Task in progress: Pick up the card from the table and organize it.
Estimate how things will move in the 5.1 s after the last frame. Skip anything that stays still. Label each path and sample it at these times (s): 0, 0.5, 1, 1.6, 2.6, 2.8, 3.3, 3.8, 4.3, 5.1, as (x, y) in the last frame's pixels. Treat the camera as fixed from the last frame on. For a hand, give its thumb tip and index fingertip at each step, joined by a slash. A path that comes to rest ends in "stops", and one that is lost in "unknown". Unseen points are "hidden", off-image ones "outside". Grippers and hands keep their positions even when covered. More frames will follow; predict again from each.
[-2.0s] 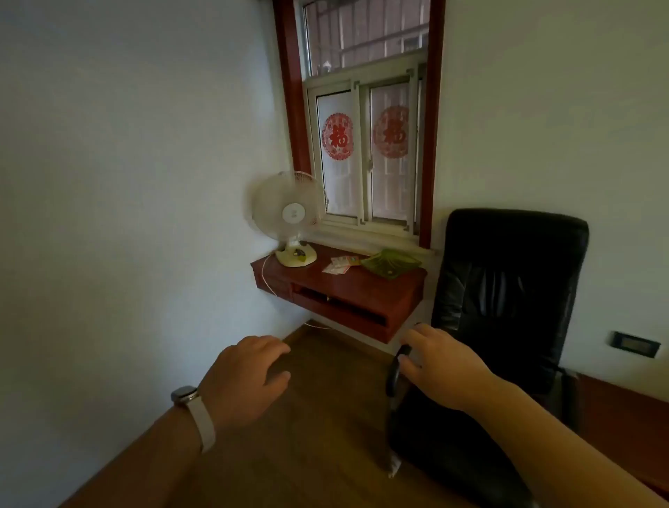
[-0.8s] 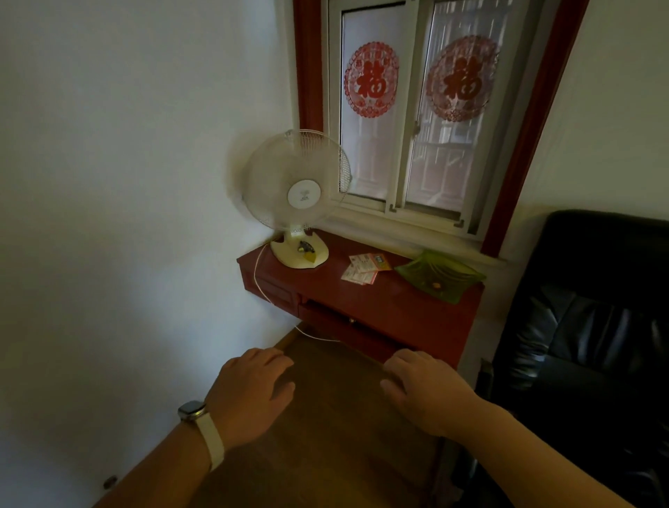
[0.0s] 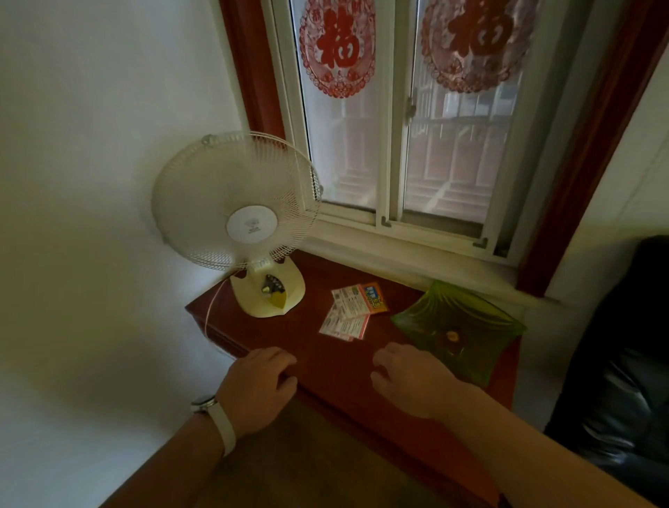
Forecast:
orange and white heat patch packet: (350, 302) (350, 302) (350, 302) (350, 299) (339, 289) (336, 293) (333, 296) (335, 296) (326, 292) hidden
orange and white heat patch packet: (370, 299) (370, 299) (370, 299) (370, 299) (370, 299) (370, 299) (364, 302) (363, 303) (356, 268) (317, 302)
left hand: (297, 372)/(298, 352) (304, 310)/(307, 307) (323, 288)/(323, 292) (335, 295)/(337, 300) (333, 285)/(339, 286) (327, 286)/(333, 286) (326, 288)/(330, 288) (330, 288)/(334, 288) (320, 284)/(325, 282) (314, 293)/(315, 289)
right hand: (370, 371)/(376, 366) (345, 306)/(352, 306) (350, 294)/(352, 295) (360, 295)/(367, 295) (347, 285)/(345, 277) (351, 283)/(349, 285) (359, 300)/(383, 294) (368, 300)/(372, 300) (360, 270)/(360, 267) (348, 313)/(372, 310)

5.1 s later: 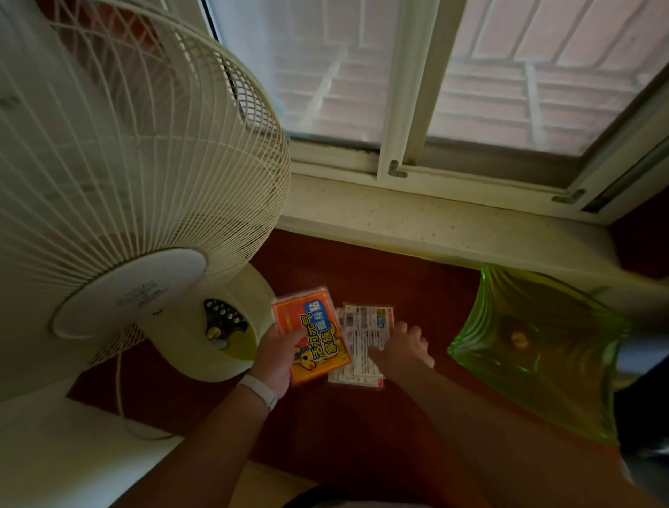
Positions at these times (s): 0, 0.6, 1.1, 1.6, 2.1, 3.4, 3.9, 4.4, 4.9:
orange and white heat patch packet: (311, 335) (304, 338) (305, 340) (284, 333) hidden hidden hidden hidden hidden
orange and white heat patch packet: (368, 337) (354, 334) (363, 328) (303, 340) (298, 346) (315, 355) hidden hidden hidden
orange and white heat patch packet: (352, 368) (352, 368) (352, 368) (352, 368) (352, 368) (324, 312) (314, 354) (367, 373) outside
left hand: (306, 329)/(306, 321) (298, 333)/(298, 324) (300, 333)/(301, 324) (298, 317)/(314, 313) (284, 329)/(298, 328) (303, 321)/(316, 329) (304, 343)/(318, 338) (362, 364)/(374, 356) outside
right hand: (370, 347)/(401, 326) (356, 343)/(382, 319) (359, 324)/(374, 306) (304, 332)/(328, 307) (353, 333)/(361, 313) (337, 340)/(334, 319) (315, 410)/(309, 375) (364, 429)/(370, 388) outside

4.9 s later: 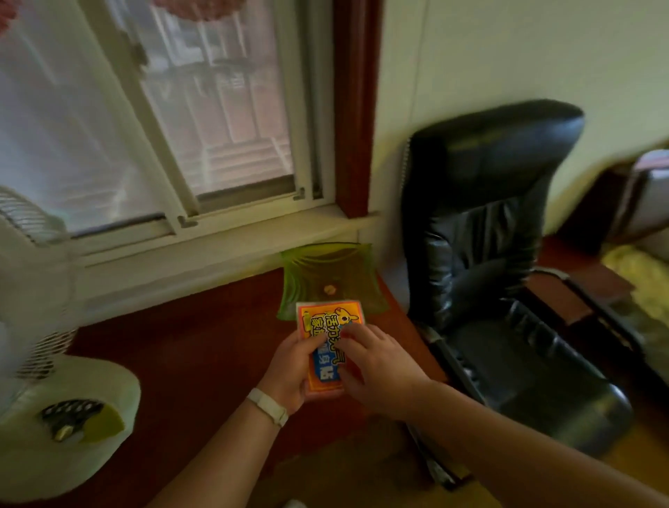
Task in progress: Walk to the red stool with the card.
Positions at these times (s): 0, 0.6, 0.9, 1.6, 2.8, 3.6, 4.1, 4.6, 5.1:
orange and white heat patch packet: (331, 347) outside outside hidden hidden hidden hidden hidden hidden
left hand: (326, 336)/(334, 329) outside outside unknown
right hand: (340, 370)/(337, 345) outside outside unknown

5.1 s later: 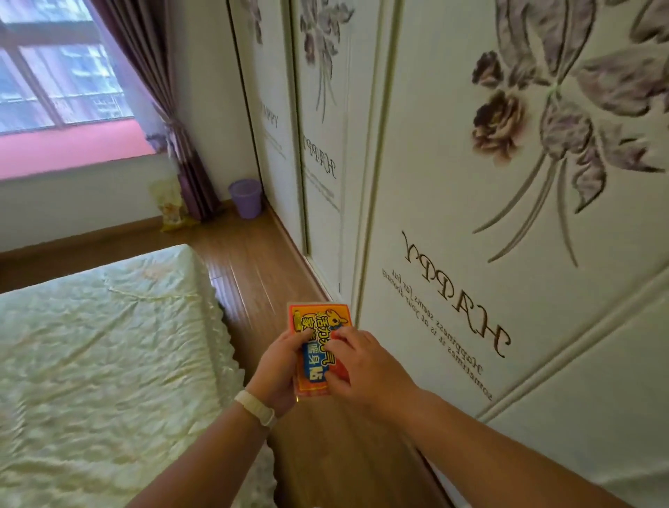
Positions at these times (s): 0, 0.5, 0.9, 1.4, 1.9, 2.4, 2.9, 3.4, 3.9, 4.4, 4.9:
orange and white heat patch packet: (320, 348) (247, 260) (222, 199) (189, 183) (142, 156) (138, 142) (139, 119) (108, 126) (41, 130) outside outside
left hand: (312, 334)/(323, 329) (238, 252)/(249, 251) (212, 194)/(218, 195) (180, 181)/(186, 182) (134, 153)/(141, 156) (132, 140)/(137, 142) (133, 119)/(137, 123) (102, 127)/(108, 130) (33, 133)/(38, 137) outside outside
right hand: (326, 368)/(326, 339) (255, 273)/(252, 259) (231, 203)/(224, 194) (197, 185)/(190, 177) (147, 156)/(143, 152) (145, 142)/(139, 138) (145, 117)/(139, 114) (117, 124)/(111, 123) (48, 125)/(38, 123) outside outside

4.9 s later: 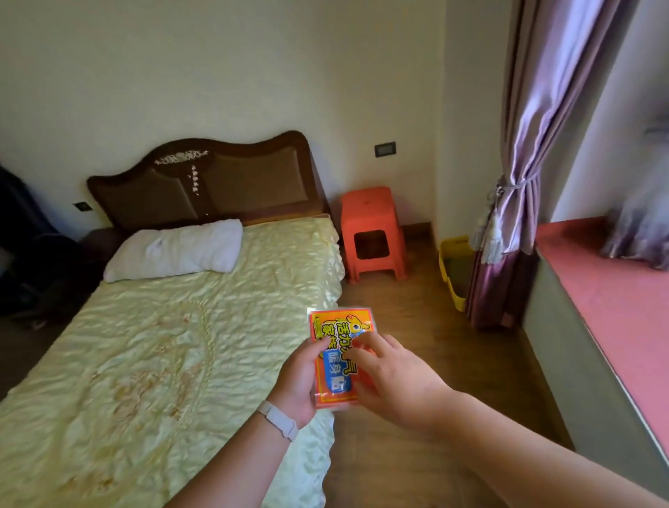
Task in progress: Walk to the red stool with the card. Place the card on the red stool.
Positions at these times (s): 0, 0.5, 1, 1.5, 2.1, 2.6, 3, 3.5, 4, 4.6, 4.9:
orange and white heat patch packet: (343, 355) (363, 283) (333, 208) (345, 180) (361, 136) (347, 141) (336, 157) (342, 158) (355, 182) (356, 195) (356, 196)
left hand: (333, 341)/(344, 338) (356, 274)/(367, 274) (328, 202)/(336, 201) (341, 175)/(348, 177) (357, 133)/(361, 136) (343, 141)/(348, 144) (331, 154)/(335, 155) (338, 157)/(342, 158) (350, 182)/(351, 186) (351, 197)/(352, 197) (352, 203)/(345, 199)
right hand: (356, 381)/(352, 361) (373, 298)/(369, 287) (337, 215)/(339, 210) (349, 185)/(349, 179) (368, 138)/(364, 131) (350, 139)/(349, 133) (343, 149)/(344, 147) (347, 155)/(346, 156) (359, 179)/(360, 179) (363, 196)/(363, 194) (363, 199)/(366, 195)

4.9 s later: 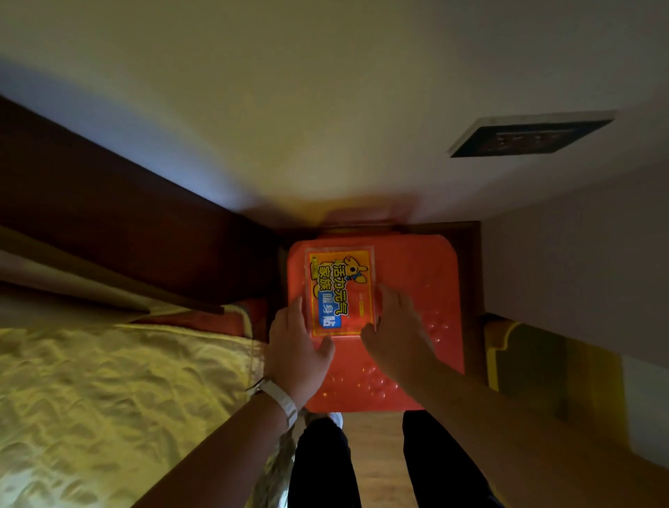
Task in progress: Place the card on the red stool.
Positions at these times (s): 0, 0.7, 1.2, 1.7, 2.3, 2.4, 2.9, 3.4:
left hand: (330, 342)/(299, 298) (331, 353)/(306, 315) (332, 358)/(303, 317) (329, 352)/(303, 316) (343, 292)/(314, 242) (344, 292)/(319, 247) (343, 290)/(320, 251) (327, 302)/(296, 269)
right hand: (369, 327)/(377, 287) (361, 340)/(370, 292) (353, 342)/(372, 291) (359, 344)/(372, 293) (353, 274)/(367, 244) (350, 273)/(362, 246) (348, 278)/(358, 256) (352, 288)/(370, 260)

